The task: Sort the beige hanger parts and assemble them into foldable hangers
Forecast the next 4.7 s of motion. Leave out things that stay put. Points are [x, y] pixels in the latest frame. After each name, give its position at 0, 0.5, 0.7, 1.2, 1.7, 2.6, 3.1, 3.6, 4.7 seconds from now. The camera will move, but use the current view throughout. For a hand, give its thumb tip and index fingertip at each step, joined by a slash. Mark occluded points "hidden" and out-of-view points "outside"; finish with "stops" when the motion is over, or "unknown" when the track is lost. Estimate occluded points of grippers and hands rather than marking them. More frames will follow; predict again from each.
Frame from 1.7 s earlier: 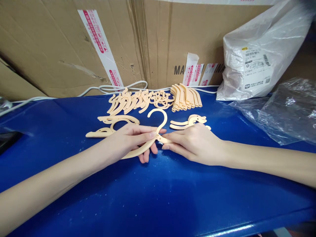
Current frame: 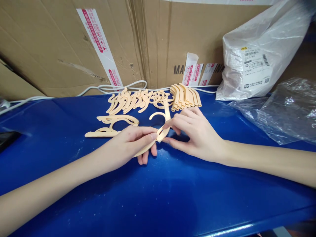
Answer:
beige folding hanger with hook: [160, 134] [161, 133] [162, 133] [169, 140] [174, 141] [183, 131] [191, 124] [189, 128] [183, 128]
beige hanger extension piece: [189, 120] [189, 120] [189, 120] [189, 120] [189, 120] [189, 120] [184, 119] [155, 130] [152, 136]
beige hanger extension piece: [183, 126] [183, 126] [183, 126] [183, 126] [183, 126] [183, 126] [183, 125] [154, 140] [157, 141]
left hand: [162, 135]/[157, 154] [162, 136]/[157, 153] [162, 137]/[157, 154] [166, 154]/[166, 160] [169, 163]/[168, 160] [158, 146]/[161, 147] [182, 151]/[184, 124] [155, 146]/[146, 145] [154, 148]/[154, 141]
right hand: [165, 139]/[164, 130] [163, 139]/[159, 129] [163, 138]/[160, 130] [166, 132]/[172, 135] [175, 134]/[175, 137] [190, 126]/[188, 131] [196, 122]/[193, 125] [197, 122]/[192, 126] [189, 149]/[187, 143]

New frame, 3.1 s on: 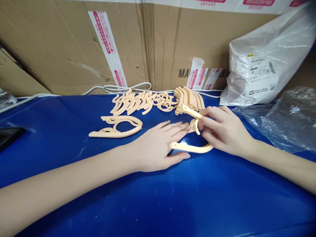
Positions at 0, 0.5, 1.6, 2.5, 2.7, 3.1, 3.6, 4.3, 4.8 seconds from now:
beige folding hanger with hook: [197, 130] [195, 133] [190, 133] [197, 105] [196, 110] [193, 114] [195, 115] [195, 116] [194, 118]
beige hanger extension piece: [192, 125] [162, 135] [160, 141] [162, 121] [159, 123] [161, 139] [166, 134] [167, 139] [168, 141]
beige hanger extension piece: [191, 130] [160, 145] [164, 146] [157, 143] stops
left hand: [189, 157]/[191, 129] [162, 151]/[152, 149] [161, 153]/[160, 146] [159, 116]/[161, 122] [156, 120]/[166, 115] [172, 141]/[160, 137] [170, 134]/[168, 135] [175, 141]/[164, 146] [175, 143]/[165, 143]
right hand: [203, 128]/[200, 131] [203, 128]/[198, 131] [196, 155]/[193, 149] [188, 125]/[183, 119] [187, 128]/[179, 121] [185, 135]/[178, 127] [185, 137]/[178, 128] [184, 141]/[177, 130] [184, 142]/[180, 131]

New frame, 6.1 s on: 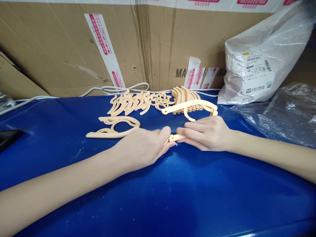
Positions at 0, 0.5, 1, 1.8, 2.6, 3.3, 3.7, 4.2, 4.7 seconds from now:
beige folding hanger with hook: [188, 117] [189, 117] [189, 117] [186, 119] [187, 117] [186, 118] [184, 123] [191, 139] [185, 132]
beige hanger extension piece: [167, 140] [165, 139] [167, 139] hidden hidden [167, 143] [168, 139] [169, 134] [170, 129]
left hand: [172, 143]/[162, 143] [173, 141]/[160, 145] [174, 143]/[162, 141] [172, 143]/[158, 144] [170, 139]/[161, 143] [171, 143]/[163, 144] [167, 152]/[171, 150] [160, 173]/[164, 175] [165, 157]/[175, 156]
right hand: [181, 141]/[179, 131] [181, 141]/[179, 131] [181, 140]/[178, 132] [180, 144]/[177, 134] [180, 138]/[177, 130] [180, 142]/[176, 133] [186, 157]/[185, 144] [182, 124]/[183, 125] [182, 122]/[184, 121]

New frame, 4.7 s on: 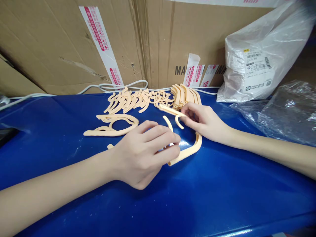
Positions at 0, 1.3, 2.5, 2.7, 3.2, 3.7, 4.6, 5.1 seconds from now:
beige folding hanger with hook: [184, 130] [187, 124] [176, 121] [173, 122] [164, 119] [145, 97] [156, 133] [156, 129]
beige hanger extension piece: [169, 126] [180, 138] [166, 115] [163, 115] [155, 110] [135, 84] [156, 120] [159, 121]
beige hanger extension piece: [110, 146] [110, 146] [110, 146] [110, 146] [110, 146] [129, 148] [192, 160] [195, 162]
left hand: [163, 155]/[174, 154] [165, 145]/[170, 148] [166, 129]/[155, 127] [164, 124]/[151, 122] [161, 120]/[152, 112] [142, 93]/[130, 87] [151, 128]/[155, 119] [153, 120]/[155, 121]
right hand: [181, 119]/[183, 119] [184, 110]/[182, 102] [180, 126]/[183, 127] [182, 137]/[177, 133] [167, 133]/[168, 141] [145, 154]/[148, 142] [187, 138]/[175, 131] [179, 154]/[168, 133]

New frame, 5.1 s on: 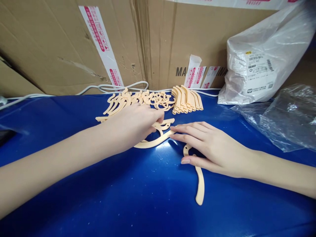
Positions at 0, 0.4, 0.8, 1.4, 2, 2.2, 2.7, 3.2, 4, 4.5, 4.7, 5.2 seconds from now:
beige folding hanger with hook: [157, 134] [158, 135] [158, 135] [159, 137] [158, 139] [158, 139] [160, 139] [175, 149] [176, 143] [180, 143] stops
beige hanger extension piece: [199, 171] [199, 173] [198, 141] [196, 136] [194, 138] [197, 138] [207, 133] [205, 133] [198, 135] [204, 141] [202, 142] [199, 144]
left hand: [154, 124]/[156, 125] [158, 124]/[152, 130] [156, 124]/[149, 130] [154, 128]/[153, 134] [152, 126]/[148, 133] [150, 125]/[147, 131] [148, 126]/[148, 132] [183, 154]/[176, 142] [184, 150]/[175, 151] [184, 149]/[179, 149] [184, 151]/[180, 150] [185, 151]/[182, 149]
right hand: [181, 162]/[170, 138] [185, 166]/[190, 153] [198, 143]/[192, 141] [203, 134]/[194, 138] [195, 148]/[190, 140] [197, 142]/[192, 142] [201, 140]/[204, 139] [205, 135]/[196, 136] [197, 138]/[197, 145] [194, 147]/[195, 149] [194, 148]/[199, 149] [195, 148]/[203, 149]

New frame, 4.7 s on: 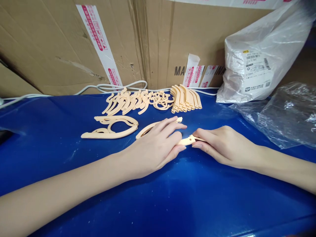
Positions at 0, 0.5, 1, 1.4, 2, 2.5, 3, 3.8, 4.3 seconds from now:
beige folding hanger with hook: [180, 141] [181, 142] [181, 143] [181, 144] [181, 144] [174, 145] [166, 143] [166, 154] [166, 149]
beige hanger extension piece: [201, 139] [198, 141] [198, 142] [199, 143] [199, 145] [205, 152] [195, 144] [185, 160] hidden
left hand: [184, 148]/[179, 147] [184, 148]/[181, 146] [184, 149]/[180, 148] [183, 149]/[180, 147] [183, 149]/[179, 148] [183, 145]/[174, 148] [164, 138]/[171, 134] [170, 135]/[166, 131] [170, 132]/[166, 133]
right hand: [193, 145]/[198, 146] [194, 145]/[202, 146] [192, 145]/[200, 141] [192, 146]/[198, 142] [192, 146]/[199, 143] [194, 152]/[198, 149] [199, 154]/[192, 155] [198, 186]/[202, 180] [201, 162]/[184, 168]

